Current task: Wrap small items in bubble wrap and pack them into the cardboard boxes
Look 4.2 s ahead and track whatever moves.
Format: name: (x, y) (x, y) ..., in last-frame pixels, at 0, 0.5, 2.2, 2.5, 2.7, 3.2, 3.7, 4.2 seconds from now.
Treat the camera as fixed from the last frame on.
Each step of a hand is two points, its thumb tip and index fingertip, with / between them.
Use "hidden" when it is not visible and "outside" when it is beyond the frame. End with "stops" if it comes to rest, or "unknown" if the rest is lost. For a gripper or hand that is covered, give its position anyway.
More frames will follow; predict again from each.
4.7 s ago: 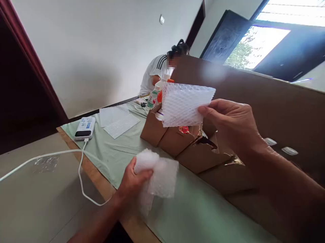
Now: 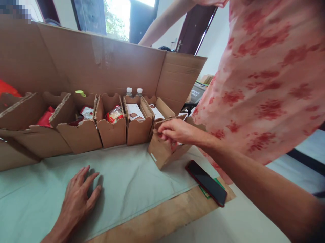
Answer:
cardboard box with red snack packets: (172, 144) (175, 142) (129, 144) stops
long bubble wrap strip: hidden hidden hidden hidden hidden hidden (38, 219) (95, 195)
left hand: (97, 184)/(97, 174) (141, 182)/(140, 159) (114, 223)/(119, 215) (28, 232)/(37, 210) (32, 234)/(39, 213) (42, 226)/(43, 207) (5, 231)/(17, 202) (66, 198)/(69, 181)
right hand: (165, 131)/(163, 135) (210, 130)/(207, 136) unknown

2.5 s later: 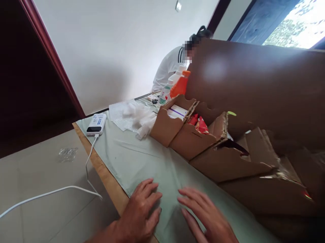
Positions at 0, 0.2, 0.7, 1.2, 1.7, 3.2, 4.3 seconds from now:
long bubble wrap strip: hidden hidden hidden (166, 211) outside (198, 220) (116, 131)
left hand: (155, 210)/(164, 198) (151, 209)/(160, 199) (154, 208)/(162, 197) (168, 213)/(159, 179) outside/(192, 204) (180, 198)/(172, 193) (140, 129)/(144, 117)

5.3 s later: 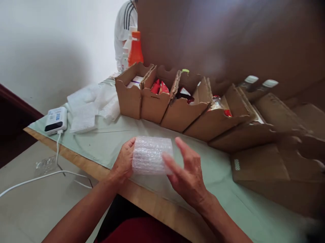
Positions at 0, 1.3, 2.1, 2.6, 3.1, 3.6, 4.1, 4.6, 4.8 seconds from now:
short bubble wrap strip: (152, 155) (187, 182) (203, 191) (194, 191) (193, 188) (185, 170) (190, 176) (194, 176) (194, 188)
left hand: (149, 143)/(148, 143) (163, 171)/(166, 172) (165, 170)/(165, 166) (178, 151)/(184, 141) (167, 202)/(184, 191) (169, 174)/(172, 160) (174, 179)/(180, 168) (177, 182)/(167, 165) (189, 191)/(178, 170)
right hand: (170, 163)/(162, 155) (208, 200)/(202, 187) (224, 193)/(223, 184) (212, 212)/(203, 189) (217, 212)/(201, 193) (198, 194)/(188, 181) (202, 188)/(196, 177) (197, 185)/(192, 178) (202, 207)/(200, 190)

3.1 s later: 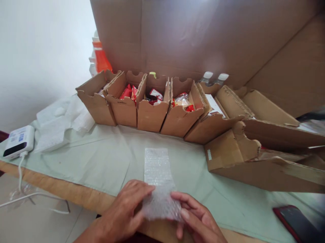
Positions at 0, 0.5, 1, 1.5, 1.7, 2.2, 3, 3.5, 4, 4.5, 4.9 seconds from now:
cardboard box with red snack packets: (262, 159) (262, 159) (262, 159) (262, 159) (262, 159) (262, 159) (295, 170) (306, 165) (293, 178) (248, 162) (219, 181)
short bubble wrap strip: (159, 186) (156, 169) (158, 174) (161, 174) (162, 185) outside (262, 164) (274, 169) (245, 183) (204, 170) (193, 189)
left hand: (139, 206)/(154, 191) (144, 176)/(148, 161) (147, 180)/(153, 168) (147, 183)/(141, 167) (159, 189)/(152, 170) (228, 190)/(253, 168) (261, 174)/(284, 183) (230, 171)/(228, 141) (223, 202)/(217, 171) (190, 182)/(180, 152) (182, 210)/(168, 176)
right hand: (181, 205)/(171, 188) (170, 190)/(160, 179) (171, 184)/(165, 174) (167, 182)/(163, 176) (171, 203)/(169, 186) outside/(280, 237) (258, 164)/(259, 168) outside outside/(318, 206) (274, 191)/(268, 184) (271, 197)/(256, 175)

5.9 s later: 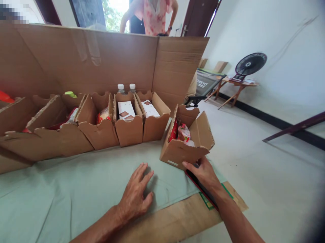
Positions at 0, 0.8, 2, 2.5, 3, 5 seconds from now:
cardboard box with red snack packets: (186, 138) (176, 116) (170, 106) stops
cardboard box with white carton: (153, 117) (153, 117) (153, 127) (159, 171) (147, 165) (136, 136)
left hand: (146, 191)/(152, 171) (146, 193)/(154, 180) (137, 187)/(137, 163) (110, 233)/(117, 219) (119, 222)/(115, 189) outside/(13, 210)
right hand: (183, 161)/(188, 150) (180, 133)/(178, 125) (164, 141)/(161, 142) (236, 174)/(231, 168) (171, 149)/(164, 150) outside

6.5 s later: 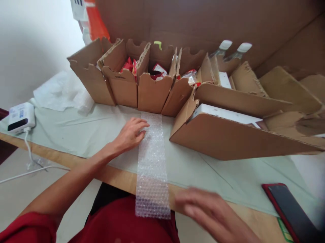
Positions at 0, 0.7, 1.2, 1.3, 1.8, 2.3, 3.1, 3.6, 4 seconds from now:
long bubble wrap strip: (152, 165) (150, 162) (149, 147) (149, 145) (149, 141) (152, 145) (156, 151) (162, 174) hidden
left hand: (142, 131)/(150, 126) (146, 133)/(153, 130) (140, 132)/(144, 124) (136, 144)/(141, 137) (140, 167)/(146, 164) (142, 156)/(145, 150) (140, 159)/(138, 145) (154, 180)/(154, 150) (199, 127)/(215, 100)
right hand: (174, 186)/(164, 180) (171, 221)/(157, 209) (159, 157)/(153, 154) (157, 148)/(153, 143) (161, 167)/(154, 162) (160, 168)/(155, 159) (161, 159)/(158, 151) (165, 178)/(164, 158) unknown

